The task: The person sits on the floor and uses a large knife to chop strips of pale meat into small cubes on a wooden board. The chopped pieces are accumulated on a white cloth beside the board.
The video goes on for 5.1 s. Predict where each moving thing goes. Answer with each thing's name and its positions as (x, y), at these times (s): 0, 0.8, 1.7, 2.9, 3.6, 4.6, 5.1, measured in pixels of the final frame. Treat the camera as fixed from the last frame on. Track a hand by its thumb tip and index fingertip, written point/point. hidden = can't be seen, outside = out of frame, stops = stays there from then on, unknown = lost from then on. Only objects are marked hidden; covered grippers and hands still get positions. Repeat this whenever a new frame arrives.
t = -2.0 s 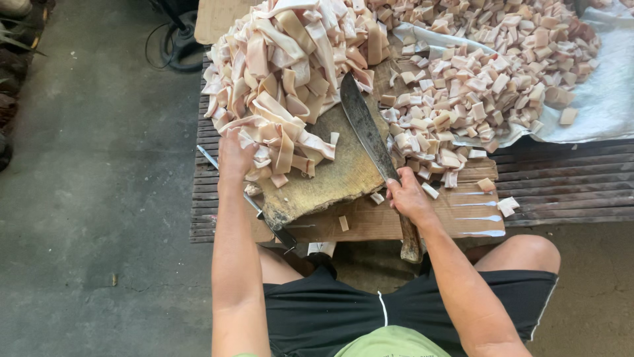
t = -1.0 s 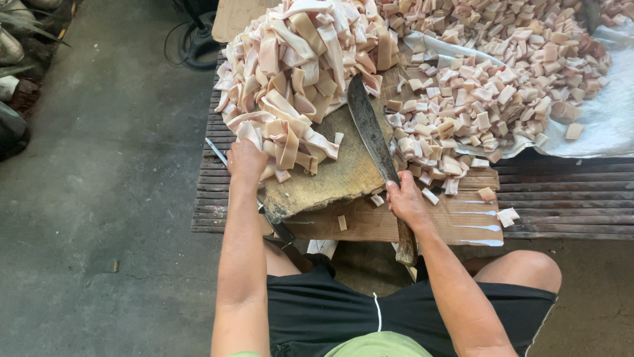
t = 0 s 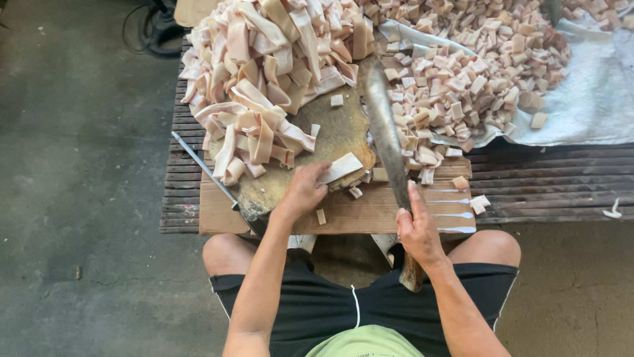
large knife with wooden handle: (394, 169) (392, 168) (379, 182) (383, 178) (368, 191) (367, 191) (364, 206)
left hand: (325, 185)/(329, 162) (324, 184)/(318, 168) (330, 181)/(327, 169) (318, 179)/(312, 168) (326, 184)/(339, 169) (336, 181)/(335, 170) (281, 148)/(257, 132)
right hand: (404, 211)/(411, 183) (411, 217)/(414, 185) (395, 219)/(396, 189) (405, 228)/(406, 195) (385, 232)/(382, 202) (389, 233)/(385, 200) (396, 250)/(388, 217)

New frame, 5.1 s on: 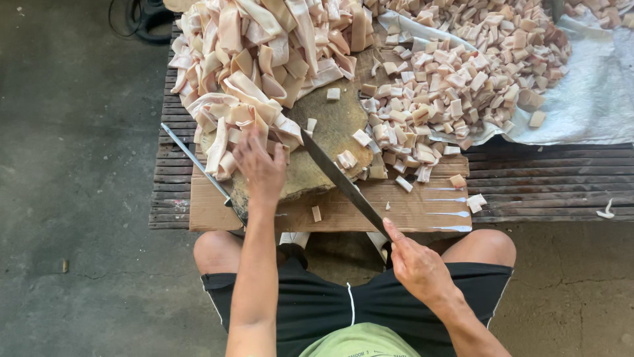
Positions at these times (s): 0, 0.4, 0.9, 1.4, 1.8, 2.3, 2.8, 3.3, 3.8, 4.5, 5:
large knife with wooden handle: (365, 206) (422, 178) (399, 182) (383, 180) (376, 183) (371, 185) (369, 189) (386, 187) (406, 184) stops
pale meat strip: (260, 127) (265, 130) (346, 155) (341, 164) (343, 160) (338, 167) (338, 163) hidden hidden hidden hidden
pale meat strip: hidden hidden hidden hidden hidden hidden hidden hidden hidden (256, 109) (356, 159)
left hand: (280, 145)/(255, 127) (275, 131)/(277, 125) (332, 175)/(341, 158) (323, 180)/(320, 165) (329, 178)/(326, 164) (333, 176)/(330, 162) (331, 178)/(320, 159) (267, 142)/(263, 113) (264, 120)/(258, 108) (264, 110)/(266, 93) (356, 159)/(340, 151)
right hand: (396, 251)/(389, 218) (432, 220)/(438, 191) (410, 225)/(415, 195) (399, 223)/(402, 189) (393, 224)/(391, 191) (390, 229)/(389, 195) (387, 233)/(387, 200) (407, 231)/(408, 200) (422, 222)/(422, 192) (417, 226)/(420, 198) (417, 229)/(422, 201)

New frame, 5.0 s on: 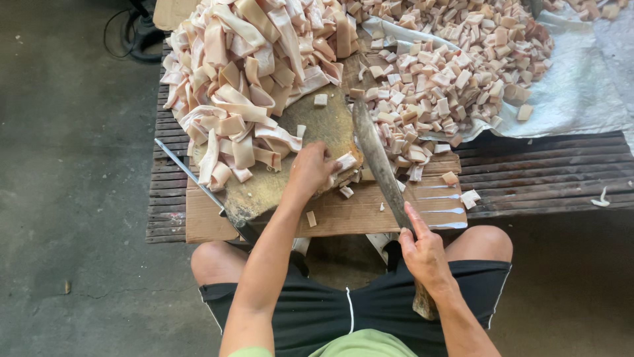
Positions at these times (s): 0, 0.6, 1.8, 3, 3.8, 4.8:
large knife with wooden handle: (390, 190) (365, 187) (377, 176) (408, 181) (407, 173) (386, 175)
pale meat strip: (342, 164) (330, 172) (328, 170) hidden hidden hidden
pale meat strip with red streak: (280, 137) (280, 137) (280, 137) (281, 141) (332, 175) (326, 176)
left hand: (342, 164)/(326, 157) (314, 180)/(312, 177) (321, 172)/(320, 172) (263, 141)/(268, 133) (311, 199)/(311, 185) (303, 190)/(316, 182)
right hand: (404, 229)/(407, 201) (387, 229)/(382, 199) (395, 225)/(400, 197) (419, 214)/(424, 187) (415, 227)/(427, 205) (398, 229)/(408, 202)

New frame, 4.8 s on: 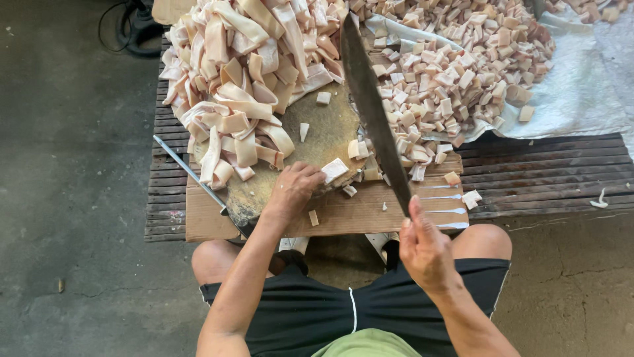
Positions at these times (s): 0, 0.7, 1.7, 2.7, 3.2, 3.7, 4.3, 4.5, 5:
large knife with wooden handle: (394, 171) (357, 196) (406, 179) (411, 165) (403, 167) (387, 171) (359, 205) (378, 187) (397, 178)
pale meat strip: hidden hidden (312, 123) (331, 168) (330, 168) (325, 170) (340, 157) hidden hidden
pale meat strip: hidden hidden (249, 148) (249, 148) (249, 148) (249, 148) (264, 151) (262, 152) (342, 160)
left hand: (309, 184)/(322, 176) (280, 160)/(260, 143) (304, 158)/(314, 141) (308, 192)/(318, 179) (309, 185)/(321, 173) (306, 182)/(313, 175) (250, 155)/(254, 140) (258, 158)/(255, 146) (324, 170)/(326, 150)
right hand: (406, 225)/(417, 197) (381, 236)/(376, 205) (421, 222)/(426, 195) (415, 226)/(430, 205) (409, 223)/(425, 199) (398, 229)/(411, 203) (387, 246)/(386, 215) (401, 229)/(405, 201) (408, 218)/(415, 190)

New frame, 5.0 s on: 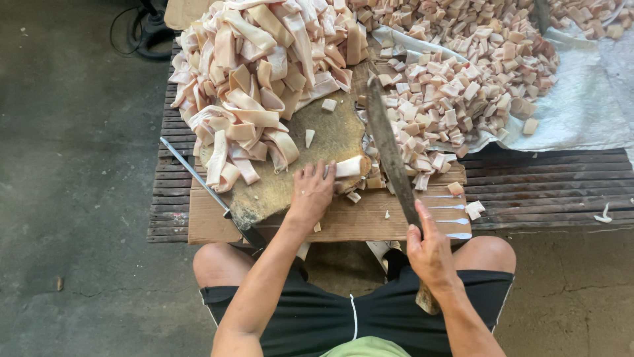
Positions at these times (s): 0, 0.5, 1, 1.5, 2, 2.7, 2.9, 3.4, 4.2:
large knife with wooden handle: (401, 185) (382, 183) (381, 180) (368, 192) (359, 194) (381, 186) (382, 182) (372, 203) (395, 187)
pale meat strip: (347, 168) (339, 174) (339, 171) (334, 177) (334, 179) (338, 174) (338, 174) (338, 174) hidden
pale meat strip: (284, 145) (284, 145) (284, 145) (284, 145) (284, 145) (284, 145) (284, 145) (284, 145) (341, 170)
left hand: (329, 177)/(331, 157) (329, 192)/(323, 171) (318, 194)/(314, 179) (322, 195)/(318, 178) (329, 193)/(324, 176) (331, 192)/(322, 179) (331, 190)/(321, 175) (307, 164)/(300, 158) (326, 185)/(335, 171)
right hand: (412, 225)/(419, 198) (396, 227)/(398, 197) (395, 229)/(399, 200) (387, 238)/(384, 207) (383, 239)/(377, 210) (401, 235)/(405, 206) (396, 232)/(404, 209) (396, 246)/(401, 216) (409, 226)/(416, 198)

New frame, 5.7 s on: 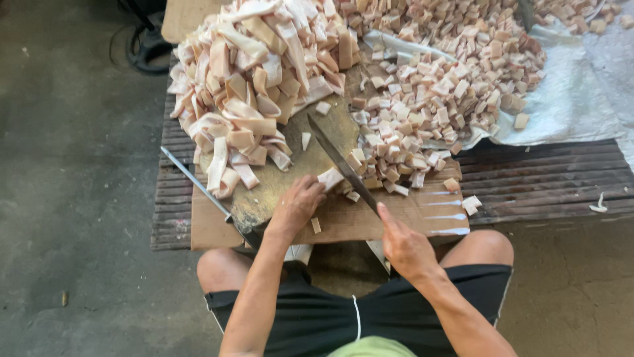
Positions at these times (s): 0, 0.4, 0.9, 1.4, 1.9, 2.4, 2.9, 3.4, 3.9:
large knife with wooden handle: (364, 191) (361, 193) (360, 191) (354, 198) (384, 195) (378, 195) (397, 185) (387, 188) (363, 191)
long pale meat strip: (217, 164) (217, 164) (217, 164) (217, 164) (217, 164) (217, 164) (219, 157) (336, 178) (332, 175)
left hand: (322, 197)/(323, 186) (325, 195)/(324, 186) (325, 195)/(321, 187) (326, 195)/(316, 181) (320, 187)/(324, 171) (239, 176)/(214, 165) (215, 156)/(216, 151) (320, 179)/(321, 169) (317, 195)/(311, 177)
right hand: (385, 231)/(381, 200) (383, 235)/(378, 205) (383, 234)/(380, 207) (374, 241)/(374, 211) (394, 217)/(392, 192) (401, 233)/(399, 206) (413, 222)/(414, 196) (403, 225)/(404, 199) (390, 233)/(384, 205)

